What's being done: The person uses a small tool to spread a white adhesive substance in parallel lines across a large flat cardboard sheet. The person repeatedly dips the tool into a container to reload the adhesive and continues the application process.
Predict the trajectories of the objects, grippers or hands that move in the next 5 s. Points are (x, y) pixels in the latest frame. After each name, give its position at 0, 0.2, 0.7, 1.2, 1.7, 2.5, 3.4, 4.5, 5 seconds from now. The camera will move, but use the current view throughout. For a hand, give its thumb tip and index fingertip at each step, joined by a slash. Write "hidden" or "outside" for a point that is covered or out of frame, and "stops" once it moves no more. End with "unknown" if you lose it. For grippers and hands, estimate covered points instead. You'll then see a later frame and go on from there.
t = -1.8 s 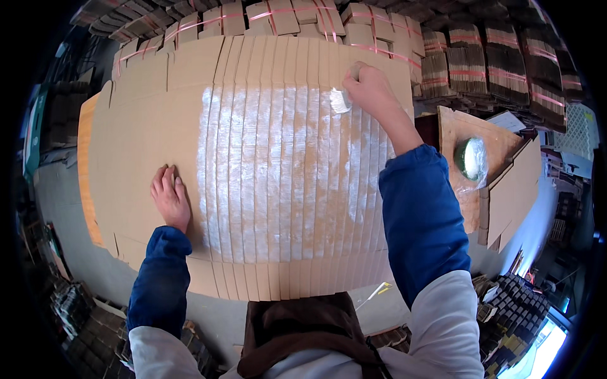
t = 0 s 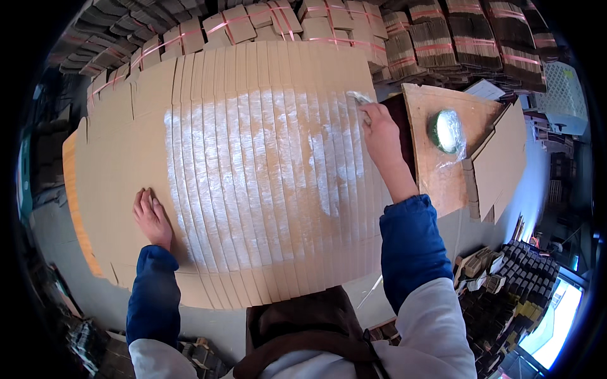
small glue brush: (362, 104) (368, 102) (378, 170) (391, 206) (382, 225) (388, 225) (294, 243) (321, 187) (371, 167)
left hand: (153, 200)/(147, 188) (152, 201)/(146, 189) (153, 198)/(147, 186) (152, 194)/(146, 183) (148, 192)/(141, 181) (191, 249)/(168, 230) (226, 280)/(189, 258) stops
right hand: (370, 121)/(369, 111) (369, 114)/(366, 108) (368, 189)/(367, 178) (389, 220)/(391, 211) (386, 240)/(387, 231) (384, 237)/(387, 226) (298, 253)/(301, 248) (335, 205)/(335, 195) (365, 186)/(365, 178)

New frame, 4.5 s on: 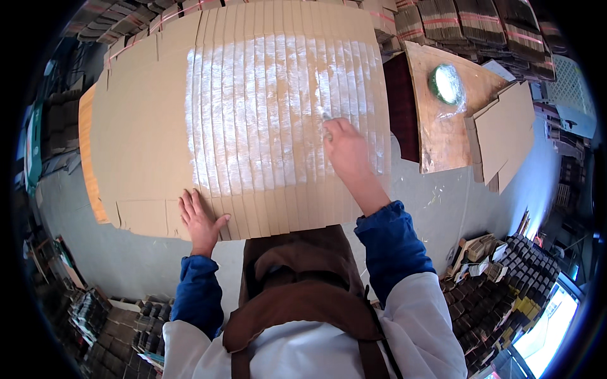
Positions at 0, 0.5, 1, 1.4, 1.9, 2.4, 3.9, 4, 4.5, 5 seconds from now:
small glue brush: (326, 117) (373, 104) (360, 115) (340, 152) (336, 169) (363, 125) (319, 146) (311, 148) (305, 109) (302, 124)
right hand: (339, 136)/(338, 126) (367, 122)/(367, 114) (354, 132)/(354, 124) (352, 153)/(352, 147) (349, 184)/(348, 177) (353, 146)/(352, 137) (325, 156)/(328, 149) (314, 154)/(318, 147) (308, 118)/(312, 114) (306, 122)/(312, 123)

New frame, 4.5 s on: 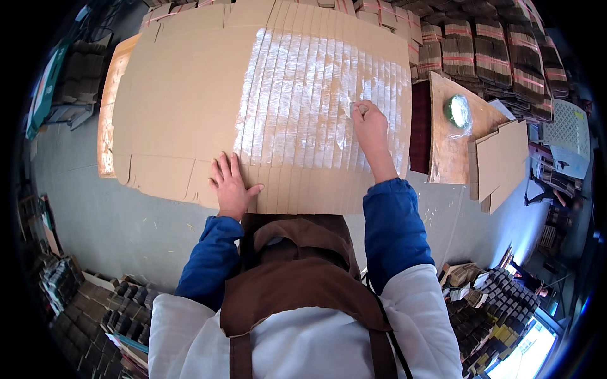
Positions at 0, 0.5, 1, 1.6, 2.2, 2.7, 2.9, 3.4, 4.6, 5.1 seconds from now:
small glue brush: (352, 106) (346, 117) (362, 143) (356, 113) (325, 137) (335, 92) (339, 81) (346, 72) (386, 98) (366, 83)
right hand: (354, 113)/(355, 111) (352, 116)/(354, 119) (359, 147)/(360, 143) (365, 117)/(366, 114) (331, 137)/(334, 133) (334, 101)/(337, 100) (336, 83)/(340, 83) (346, 60)/(349, 61) (385, 92)/(386, 93) (372, 77)/(375, 77)

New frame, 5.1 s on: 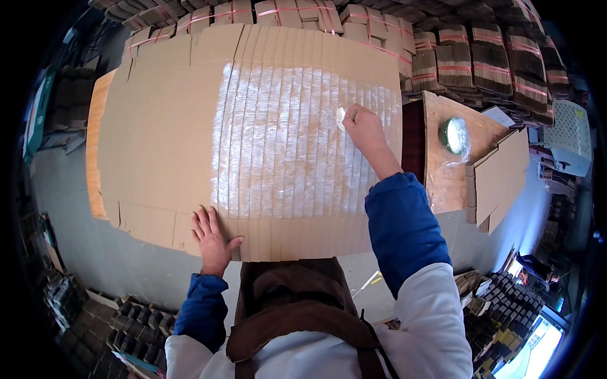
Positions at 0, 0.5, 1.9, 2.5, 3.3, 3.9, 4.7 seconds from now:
small glue brush: (344, 117) (343, 139) (366, 100) (363, 83) (394, 108) (413, 129) (380, 101)
right hand: (351, 111)/(355, 109) (353, 135)/(355, 133) (364, 93)/(365, 91) (360, 82)/(361, 82) (388, 107)/(390, 106) (406, 128)/(407, 126) (384, 96)/(385, 96)

